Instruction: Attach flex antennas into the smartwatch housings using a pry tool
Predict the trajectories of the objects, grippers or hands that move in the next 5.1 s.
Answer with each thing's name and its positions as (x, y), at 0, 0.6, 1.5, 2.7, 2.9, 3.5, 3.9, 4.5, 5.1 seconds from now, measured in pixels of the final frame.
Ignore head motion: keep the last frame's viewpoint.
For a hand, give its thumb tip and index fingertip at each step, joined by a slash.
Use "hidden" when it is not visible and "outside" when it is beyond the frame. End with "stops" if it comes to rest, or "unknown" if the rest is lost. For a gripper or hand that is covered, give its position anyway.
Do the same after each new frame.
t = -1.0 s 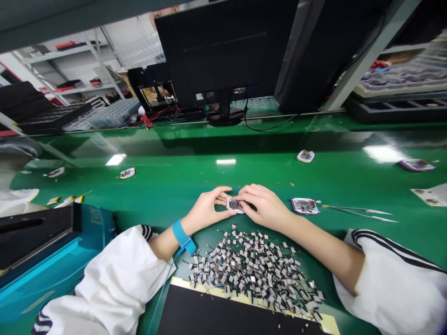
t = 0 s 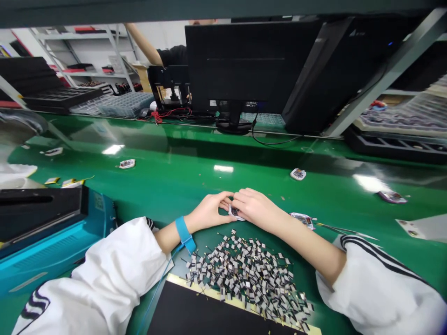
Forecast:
white smartwatch housing: (235, 211) (203, 176) (205, 182) stops
purple-rimmed smartwatch housing: (302, 221) (302, 220) (243, 211) (244, 211) stops
left hand: (237, 220)/(237, 197) (208, 181)/(208, 169) (232, 213)/(238, 208) (240, 214)/(243, 213) (240, 214)/(244, 213) (240, 215)/(246, 216) stops
right hand: (233, 208)/(233, 208) (310, 220)/(301, 203) (246, 206)/(243, 204) (241, 222)/(241, 204) stops

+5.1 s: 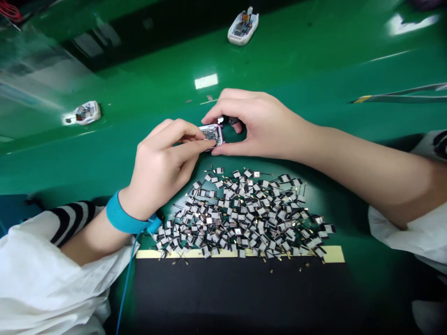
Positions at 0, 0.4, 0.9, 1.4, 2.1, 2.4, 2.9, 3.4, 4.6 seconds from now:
black pry tool: (233, 121) (232, 120) (232, 120) (233, 120) (250, 120) (235, 105) (221, 128) (224, 125) hidden
left hand: (204, 145)/(218, 143) (203, 144)/(217, 143) (204, 143)/(217, 144) (205, 144)/(216, 143) (201, 145)/(213, 141) (201, 145)/(215, 143) (203, 145)/(211, 149) (204, 145)/(213, 147) (206, 155)/(199, 96)
right hand: (211, 152)/(209, 128) (211, 153)/(210, 128) (213, 153)/(208, 128) (212, 155)/(209, 127) (242, 131)/(238, 117) (230, 117)/(229, 113) (215, 133)/(222, 137) (217, 133)/(236, 138) (215, 143)/(203, 140)

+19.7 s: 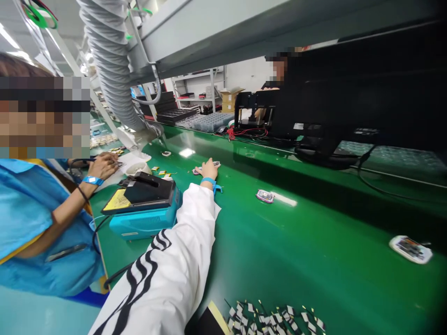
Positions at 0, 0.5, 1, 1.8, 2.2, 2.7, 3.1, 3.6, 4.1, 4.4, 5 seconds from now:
purple-rimmed smartwatch housing: (198, 171) (208, 168) stops
white smartwatch housing: (216, 165) (230, 171) (248, 190) (310, 257) (386, 312) outside stops
purple-rimmed smartwatch housing: (265, 196) (265, 196) (281, 200) (263, 223) (285, 250) (316, 271) hidden hidden hidden hidden hidden
white smartwatch housing: (410, 248) (410, 248) (410, 248) (410, 248) (410, 248) (377, 233) (334, 270) (321, 287) (319, 290) (319, 291) (324, 293)
left hand: (219, 165)/(214, 162) (232, 170)/(229, 165) (287, 210)/(292, 189) (282, 248)/(283, 220) (308, 286)/(313, 253) (320, 302)/(336, 261) (310, 268)/(324, 247) (296, 314)/outside (286, 313)/(290, 314) (288, 321)/(300, 331) (297, 309)/(313, 328)

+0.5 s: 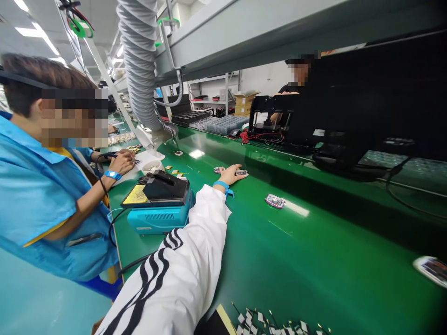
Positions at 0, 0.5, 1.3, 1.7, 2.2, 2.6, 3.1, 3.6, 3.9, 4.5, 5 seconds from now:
white smartwatch housing: (241, 173) (260, 194) (327, 271) outside outside stops
purple-rimmed smartwatch housing: (275, 201) (294, 207) (274, 230) (297, 260) (330, 286) hidden hidden hidden hidden hidden hidden
white smartwatch housing: (433, 270) (433, 270) (433, 270) (433, 270) (408, 252) (356, 286) (340, 303) (338, 306) (337, 307) (342, 308) (354, 317)
left hand: (244, 173)/(240, 167) (302, 218)/(309, 196) (295, 257)/(298, 228) (324, 301)/(330, 266) (337, 320)/(358, 277) (326, 281)/(344, 261) (310, 328)/outside (299, 326)/(303, 328) (302, 334)/outside (313, 323)/outside (330, 304)/(341, 306)

